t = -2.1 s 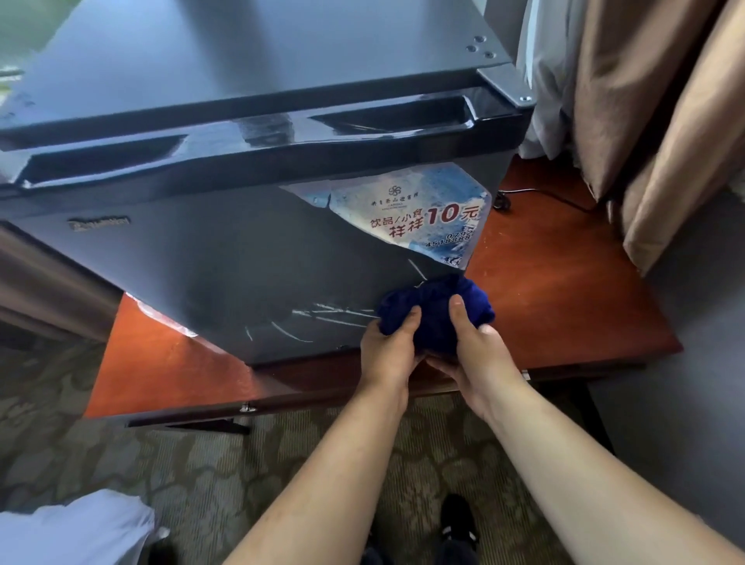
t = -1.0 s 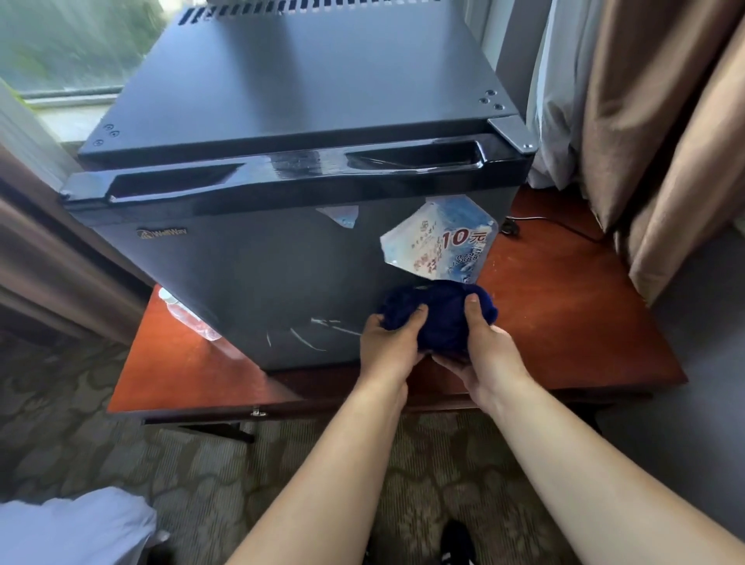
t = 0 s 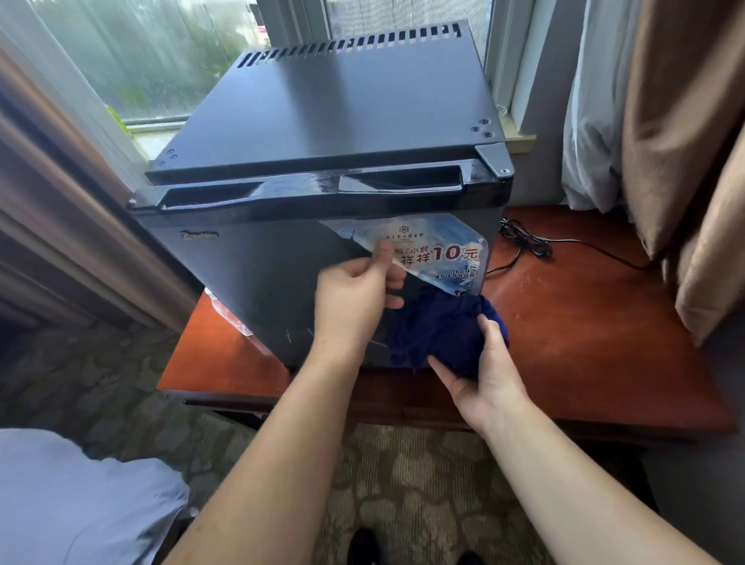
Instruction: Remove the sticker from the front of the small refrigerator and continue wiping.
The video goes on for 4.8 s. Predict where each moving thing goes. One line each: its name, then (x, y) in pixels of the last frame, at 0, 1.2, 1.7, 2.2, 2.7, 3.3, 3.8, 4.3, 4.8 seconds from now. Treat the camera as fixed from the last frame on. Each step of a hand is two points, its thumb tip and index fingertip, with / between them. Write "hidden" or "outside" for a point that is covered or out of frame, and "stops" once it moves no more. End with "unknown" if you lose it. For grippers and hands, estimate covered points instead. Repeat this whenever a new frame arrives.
blue cleaning cloth: (447, 331) (434, 336) (398, 355) (253, 342) (324, 329) (457, 363) (364, 370) (255, 355) (196, 271)
left hand: (383, 237)/(402, 272) (350, 297)/(373, 306) (379, 348)/(385, 349) (233, 334)/(244, 333) (299, 319)/(308, 324) (437, 363)/(435, 362) (339, 374)/(344, 364) (239, 357)/(243, 346) (163, 270)/(164, 261)
right hand: (471, 311)/(463, 320) (455, 321)/(451, 327) (415, 345)/(413, 350) (272, 329)/(271, 334) (351, 312)/(351, 323) (476, 349)/(471, 351) (378, 365)/(373, 366) (268, 348)/(267, 344) (230, 265)/(217, 265)

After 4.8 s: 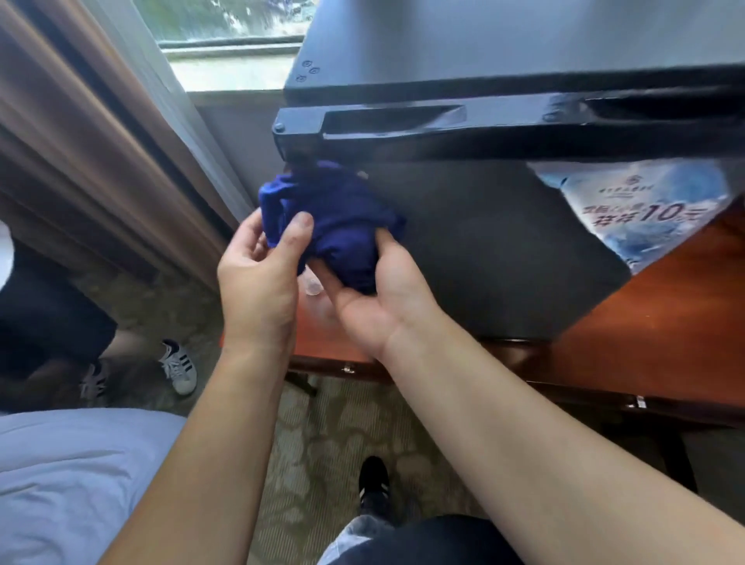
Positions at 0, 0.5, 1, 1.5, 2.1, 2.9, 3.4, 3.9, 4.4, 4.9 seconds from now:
blue cleaning cloth: (331, 221) (416, 288) (588, 331) (681, 316) (495, 276) (401, 207) (673, 289) outside (697, 294) (623, 297)
left hand: (308, 219)/(297, 207) (397, 293)/(392, 285) (576, 327)/(570, 325) (636, 322)/(632, 313) (451, 278)/(454, 268) (346, 200)/(353, 186) (604, 280)/(622, 256) outside (675, 307)/(677, 298) (620, 315)/(611, 308)
right hand: (369, 216)/(342, 216) (451, 283)/(434, 286) (623, 317)/(602, 324) (735, 300)/(698, 294) (533, 275)/(509, 265) (441, 197)/(429, 195) outside/(726, 253) outside (730, 298)/(688, 282) (643, 303)/(631, 282)

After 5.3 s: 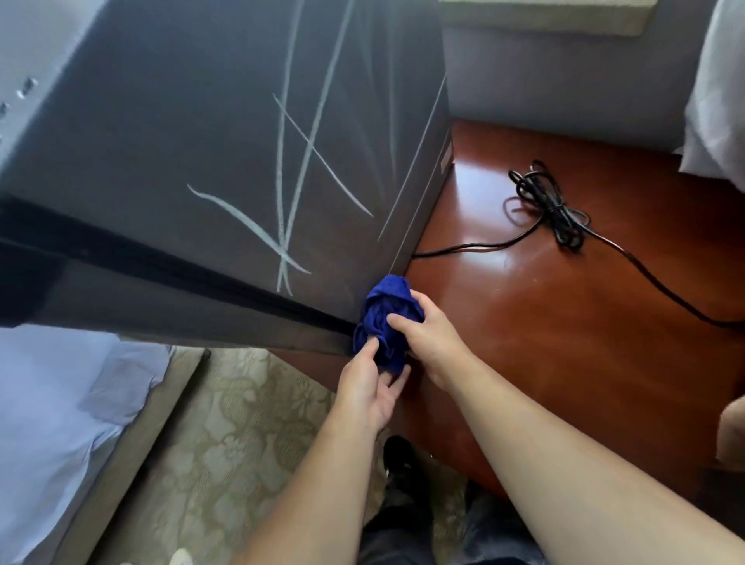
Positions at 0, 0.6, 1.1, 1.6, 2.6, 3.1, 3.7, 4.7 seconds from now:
blue cleaning cloth: (388, 319) (324, 288) (45, 202) (332, 229) (410, 233) (323, 18) (251, 74) (372, 100)
left hand: (380, 341)/(385, 334) (297, 328)/(323, 308) (83, 292)/(134, 261) (320, 280)/(336, 265) (401, 260)/(405, 253) (323, 114)/(354, 91) (326, 265)/(286, 98) (341, 101)/(411, 38)
right hand: (389, 320)/(397, 295) (305, 282)/(321, 250) outside (322, 223)/(334, 195) (402, 225)/(412, 209) (348, 41)/outside (236, 103)/(283, 30) (358, 49)/(360, 20)

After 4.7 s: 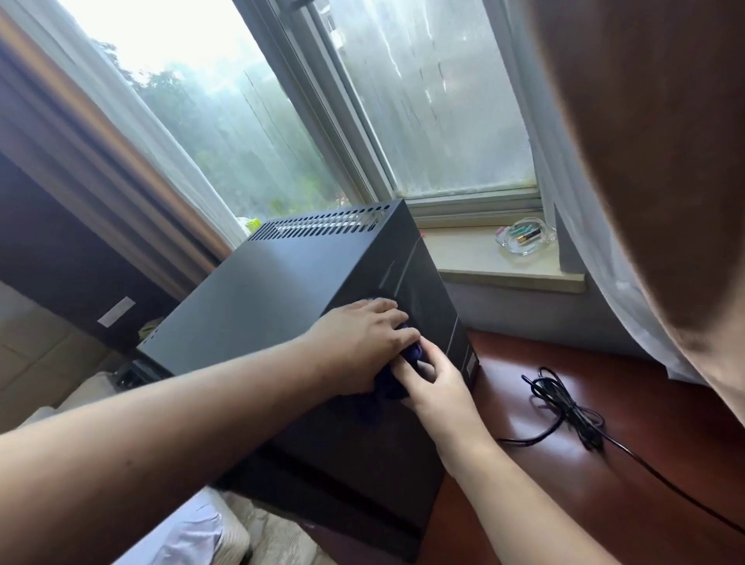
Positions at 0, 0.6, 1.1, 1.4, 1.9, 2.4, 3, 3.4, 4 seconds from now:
blue cleaning cloth: (396, 367) (423, 275) (434, 307) (414, 377) (415, 410) (409, 414) (432, 446) (454, 404) (435, 282)
left hand: (381, 366)/(416, 333) (407, 270)/(436, 247) (424, 302)/(454, 288) (400, 372)/(434, 357) (413, 415)/(423, 393) (420, 456)/(428, 406) (440, 492)/(441, 433) (456, 457)/(455, 397) (438, 350)/(427, 301)
right hand: (386, 355)/(390, 333) (431, 257)/(440, 252) (486, 324)/(484, 321) (432, 367)/(453, 344) (425, 423)/(429, 418) (437, 419)/(411, 429) (441, 447)/(442, 441) (456, 400)/(462, 394) (437, 289)/(452, 272)

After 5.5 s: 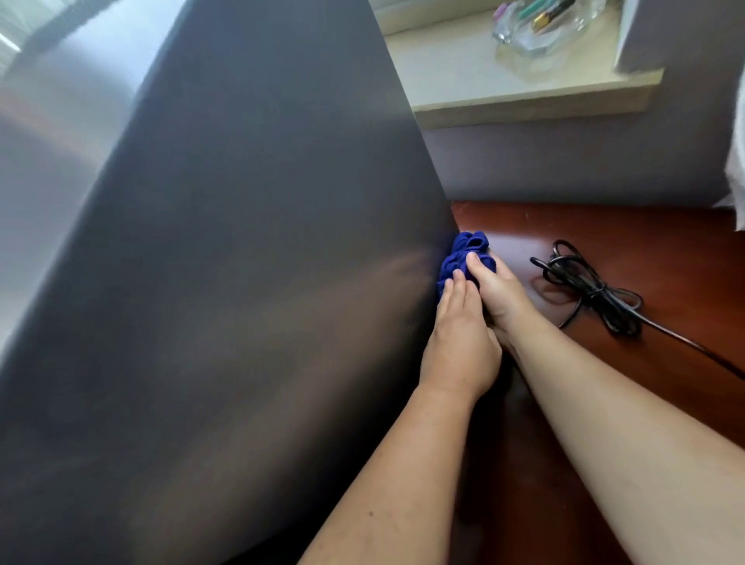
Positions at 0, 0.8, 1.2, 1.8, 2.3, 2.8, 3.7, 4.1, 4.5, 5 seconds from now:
blue cleaning cloth: (466, 261) outside hidden outside hidden outside outside outside outside outside
left hand: (473, 326)/(467, 267) (301, 276)/outside unknown
right hand: (469, 259)/(462, 255) outside unknown

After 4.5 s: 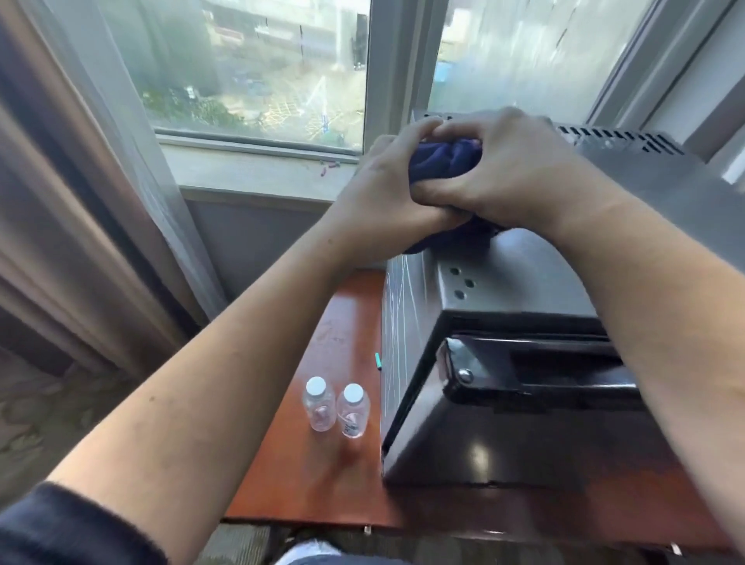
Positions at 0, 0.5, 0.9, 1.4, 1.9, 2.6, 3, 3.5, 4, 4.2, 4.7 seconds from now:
blue cleaning cloth: (446, 181) (397, 167) (410, 219) (406, 158) (401, 164) (421, 316) (410, 316) (386, 225) (385, 185) (382, 235) (389, 386)
left hand: (461, 211)/(442, 131) (413, 171)/(396, 150) (402, 252)/(402, 206) (401, 181)/(402, 145) (401, 183)/(400, 174) (413, 362)/(408, 299) (402, 343)/(403, 303) (392, 233)/(393, 223) (394, 189)/(392, 189) (391, 251)/(391, 241) (394, 408)/(392, 392)
right hand: (410, 186)/(415, 149) (380, 131)/(406, 107) (421, 122)/(421, 121) (427, 102)/(420, 119) (452, 132)/(444, 141) (414, 203)/(408, 195) (409, 241)/(401, 217) (407, 176)/(405, 150) (419, 177)/(409, 155) (413, 183)/(408, 158) (345, 216)/(339, 197)

